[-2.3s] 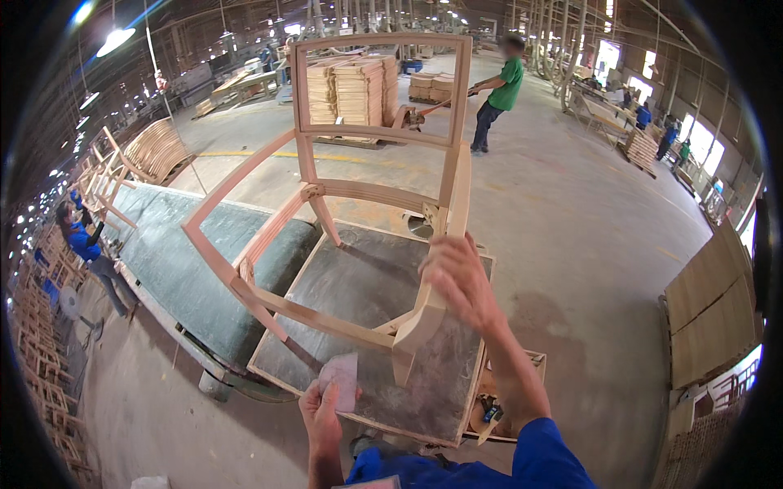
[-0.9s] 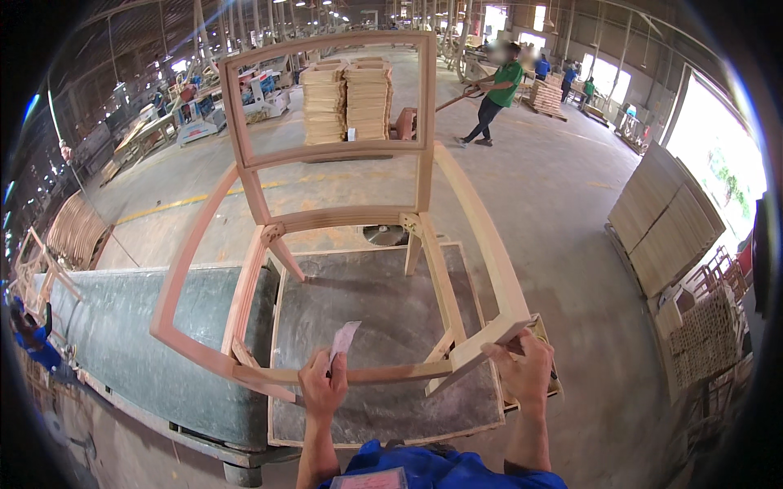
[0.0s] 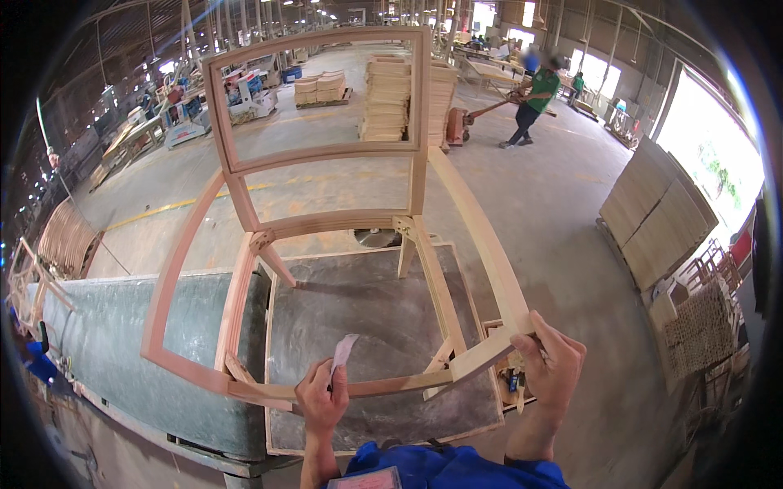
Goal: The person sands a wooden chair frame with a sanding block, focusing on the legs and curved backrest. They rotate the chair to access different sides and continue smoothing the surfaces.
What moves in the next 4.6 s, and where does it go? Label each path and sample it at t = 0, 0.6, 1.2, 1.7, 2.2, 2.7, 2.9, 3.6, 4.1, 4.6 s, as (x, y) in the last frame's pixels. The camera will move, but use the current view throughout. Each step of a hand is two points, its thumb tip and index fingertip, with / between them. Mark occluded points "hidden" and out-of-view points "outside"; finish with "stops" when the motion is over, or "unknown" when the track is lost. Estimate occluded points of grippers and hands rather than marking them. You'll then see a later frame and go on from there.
wooden armchair frame: (336, 227) (349, 230) (356, 229) (361, 227) (367, 226) (363, 225) (361, 227) (347, 224) (336, 227) (340, 227)
right hand: (513, 337)/(531, 316) (504, 348)/(515, 325) (474, 366)/(494, 347) (486, 358)/(503, 337) (513, 327)/(526, 308) (491, 258)/(474, 251) (478, 218)/(461, 221) (538, 308)/(487, 283) (523, 359)/(491, 336) (512, 357)/(490, 332)

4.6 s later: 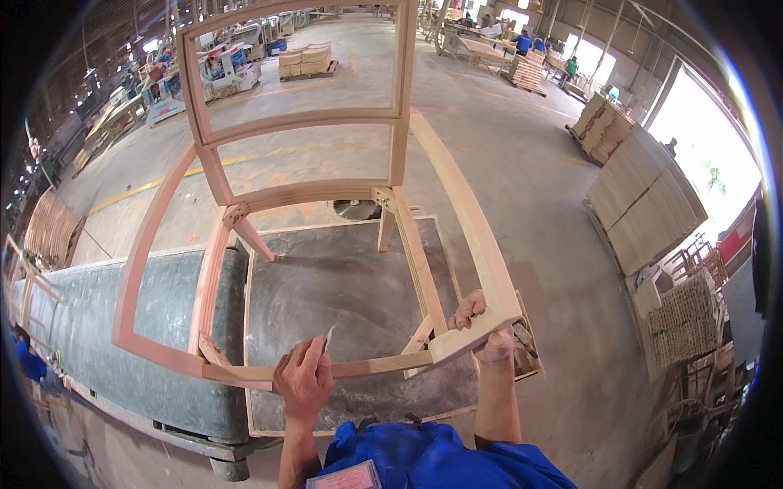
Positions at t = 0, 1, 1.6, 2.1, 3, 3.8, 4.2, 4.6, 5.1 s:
wooden armchair frame: (313, 198) (322, 197) (327, 195) (332, 191) (340, 210) (349, 200) (357, 199) (363, 197) (318, 215)
piece of sandpaper: (328, 341) (330, 343) (328, 342) (330, 340) (428, 294) (458, 320) (471, 312) (468, 308) (435, 331)
left hand: (325, 355)/(320, 339) (324, 355)/(321, 341) (324, 354)/(321, 342) (323, 352)/(320, 342) (414, 310)/(426, 286) (456, 335)/(464, 303) (464, 334)/(474, 301) (459, 328)/(466, 304) (440, 342)/(441, 313)
right hand: (497, 342)/(473, 313) (493, 344)/(466, 323) (487, 343)/(465, 324) (487, 344)/(465, 324) (468, 173)/(464, 161) (401, 203)/(408, 179) (403, 199)/(410, 179) (403, 193)/(409, 179) (394, 192)/(401, 179)

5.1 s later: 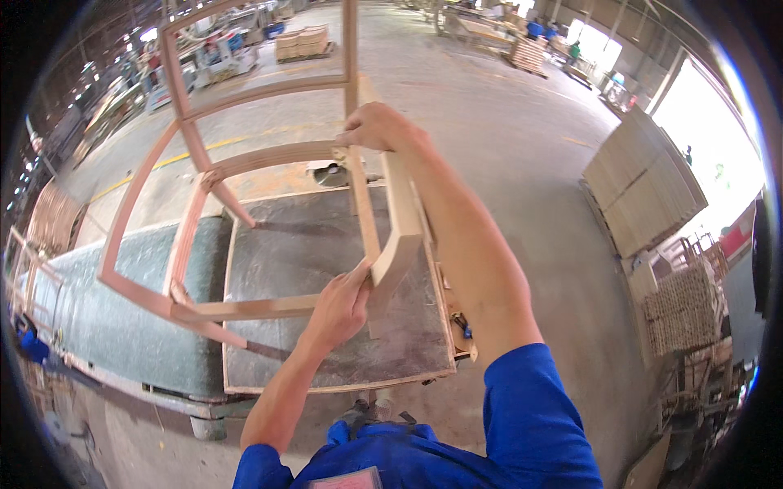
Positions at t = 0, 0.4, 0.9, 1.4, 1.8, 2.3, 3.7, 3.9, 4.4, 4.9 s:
wooden armchair frame: (275, 165) (270, 193) (237, 191) (174, 218) (170, 208) (149, 217) (176, 196) stops
piece of sandpaper: (371, 269) (359, 302) (218, 381) (155, 370) (166, 354) (167, 347) (100, 242) (120, 244) (124, 251) (132, 242)
left hand: (375, 280)/(378, 252) (335, 318)/(337, 294) (210, 392)/(211, 381) (156, 377)/(152, 371) (163, 362)/(160, 354) (162, 354)/(157, 342) (107, 262)/(105, 239) (130, 281)/(127, 258) (139, 285)/(134, 264) (153, 271)/(141, 251)
right hand: (343, 144)/(355, 135) (355, 136)/(362, 133) (229, 207)/(236, 192) (146, 260)/(150, 246) (143, 273)/(145, 256) (125, 270)/(117, 253) (117, 215)/(141, 222) (118, 213)/(141, 219) (122, 212)/(142, 217) (126, 208)/(145, 217)

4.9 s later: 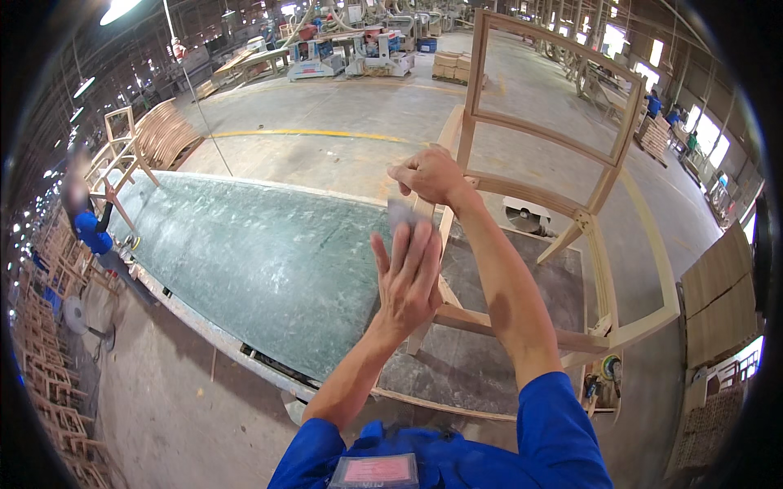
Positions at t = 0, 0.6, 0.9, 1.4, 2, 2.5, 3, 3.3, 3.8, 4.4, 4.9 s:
wooden armchair frame: (529, 202) (529, 213) (529, 213) (518, 206) (561, 213) (561, 214) (568, 219) (546, 208) (526, 203) (526, 200) (516, 202)
piece of sandpaper: (409, 215) (386, 267) (312, 298) (399, 231) (379, 215) (381, 214) (385, 217) (405, 249) (394, 257) (395, 218) (411, 239)
left hand: (430, 262)/(431, 233) (383, 307)/(385, 270) (314, 317)/(304, 287) (421, 263)/(396, 228) (378, 249)/(360, 219) (380, 245)/(362, 217) (385, 246)/(376, 218) (421, 268)/(396, 233) (402, 275)/(380, 243) (415, 255)/(389, 220) (433, 270)/(399, 238)
right hand: (391, 168)/(409, 190) (406, 161)/(400, 172) (418, 275)/(405, 251) (452, 260)/(439, 235) (626, 289)/(650, 271) (660, 319)/(673, 307) (616, 280)/(628, 268) (426, 271)/(433, 230) (437, 265)/(440, 239) (432, 288)/(424, 287) (447, 281)/(433, 277)

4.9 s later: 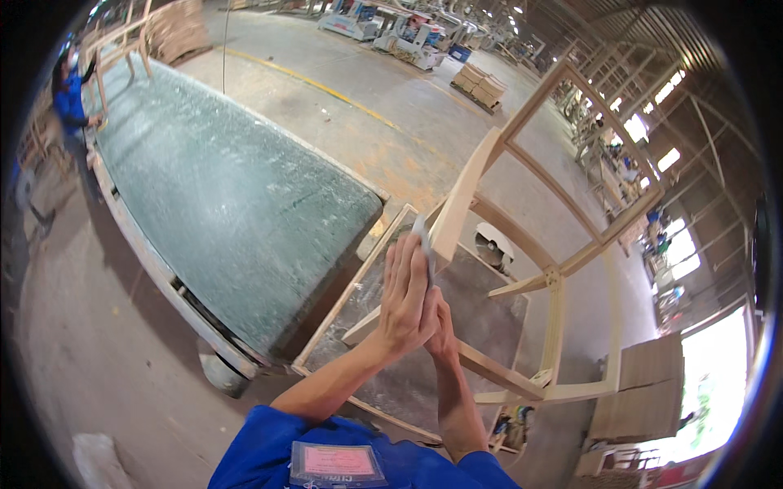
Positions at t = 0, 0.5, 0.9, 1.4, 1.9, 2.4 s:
wooden armchair frame: (520, 244) (495, 260) (498, 250) (511, 238) (523, 255) (539, 273)
piece of sandpaper: (423, 242) (404, 287) (415, 271) (448, 185) (404, 267) (411, 301)
left hand: (430, 280)/(415, 237) (410, 311)/(403, 280) (414, 284)/(426, 261) (452, 181)/(471, 179) (371, 266)/(385, 258) (388, 294)/(401, 292)
right hand: (429, 292)/(412, 282) (465, 285)/(436, 265) (436, 294)/(445, 270) (463, 291)/(445, 278) (593, 373)/(613, 394) (591, 402)/(591, 408)

